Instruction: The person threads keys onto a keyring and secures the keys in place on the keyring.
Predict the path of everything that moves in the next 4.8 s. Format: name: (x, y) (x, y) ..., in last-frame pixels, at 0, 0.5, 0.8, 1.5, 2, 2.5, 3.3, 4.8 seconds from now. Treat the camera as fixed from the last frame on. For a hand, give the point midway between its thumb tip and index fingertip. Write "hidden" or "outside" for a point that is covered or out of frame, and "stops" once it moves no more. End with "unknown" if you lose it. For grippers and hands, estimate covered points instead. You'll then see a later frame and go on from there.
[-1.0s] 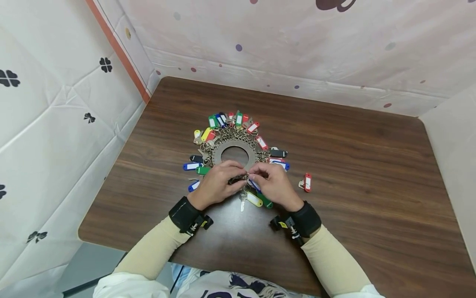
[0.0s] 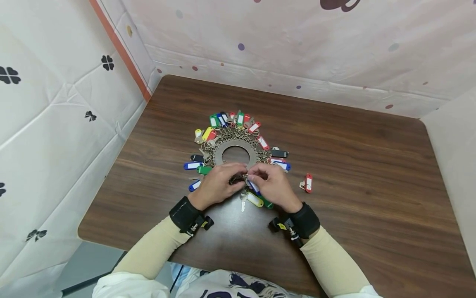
key with blue tag: (254, 186) (254, 185) (254, 185) (254, 186) (253, 187) (252, 200) (244, 207) (244, 207)
left hand: (248, 178) (249, 180) (248, 178) (248, 180) (248, 179) (233, 176) (228, 194) (233, 197)
right hand: (250, 177) (251, 177) (250, 177) (250, 177) (249, 177) (247, 192) (290, 183) (305, 189)

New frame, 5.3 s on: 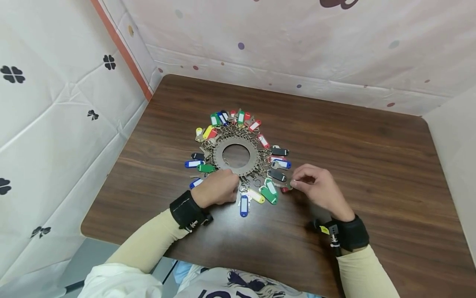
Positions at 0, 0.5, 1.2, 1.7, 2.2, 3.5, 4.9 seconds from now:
key with red tag: (288, 187) (271, 189) (245, 186) stops
left hand: (230, 195) (235, 183) (226, 177) (229, 173) (230, 174) (239, 178) (242, 178)
right hand: (294, 185) (261, 178) (240, 179) (238, 177) (237, 176) (240, 175) (242, 174)

